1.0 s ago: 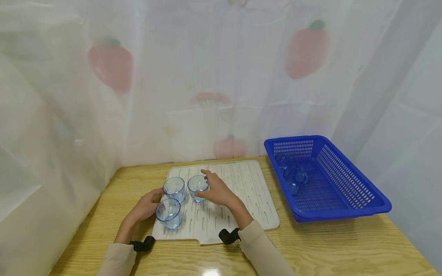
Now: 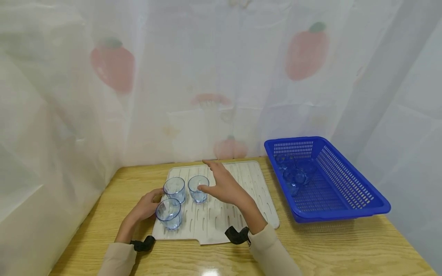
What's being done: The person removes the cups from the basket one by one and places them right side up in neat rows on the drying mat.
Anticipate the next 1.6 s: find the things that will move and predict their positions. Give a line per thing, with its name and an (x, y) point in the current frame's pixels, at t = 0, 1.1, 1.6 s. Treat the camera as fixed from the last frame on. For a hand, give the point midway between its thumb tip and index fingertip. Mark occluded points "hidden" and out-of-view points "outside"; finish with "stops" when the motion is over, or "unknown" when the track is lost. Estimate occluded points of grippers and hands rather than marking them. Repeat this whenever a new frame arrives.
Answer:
right hand: (199, 174) (251, 169) (280, 162)

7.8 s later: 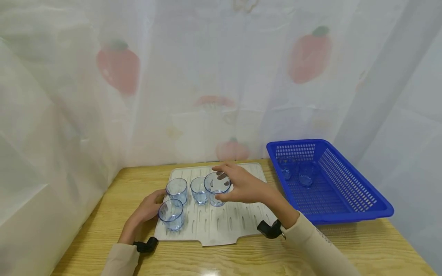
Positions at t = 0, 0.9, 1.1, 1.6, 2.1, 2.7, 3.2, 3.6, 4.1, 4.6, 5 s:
clear blue glass cup: (218, 189) (203, 208) (203, 208) (200, 212) stops
right hand: (213, 184) (199, 205) (198, 206) (196, 209) stops

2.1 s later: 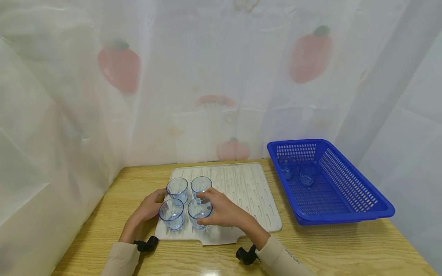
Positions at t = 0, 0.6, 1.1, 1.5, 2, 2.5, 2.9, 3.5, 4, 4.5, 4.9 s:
right hand: (195, 210) (194, 211) (194, 212) (194, 212) (194, 212) (195, 212) (195, 212) (196, 212) (202, 207) (210, 196) (227, 182)

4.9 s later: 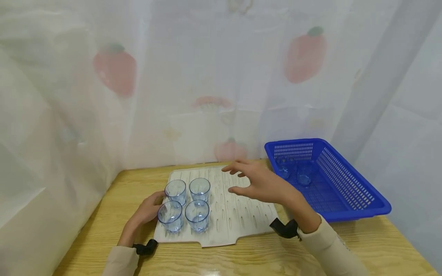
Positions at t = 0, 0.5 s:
right hand: (225, 183) (242, 170)

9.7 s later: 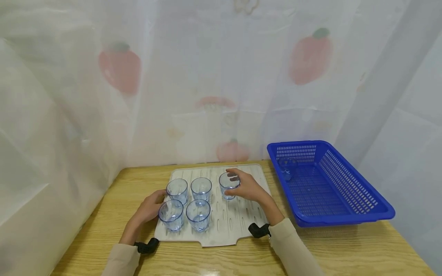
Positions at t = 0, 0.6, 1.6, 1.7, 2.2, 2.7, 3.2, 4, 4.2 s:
right hand: (224, 183) (223, 186) (225, 186) (225, 186) (225, 187) (227, 183) (229, 178) (229, 171) (232, 166)

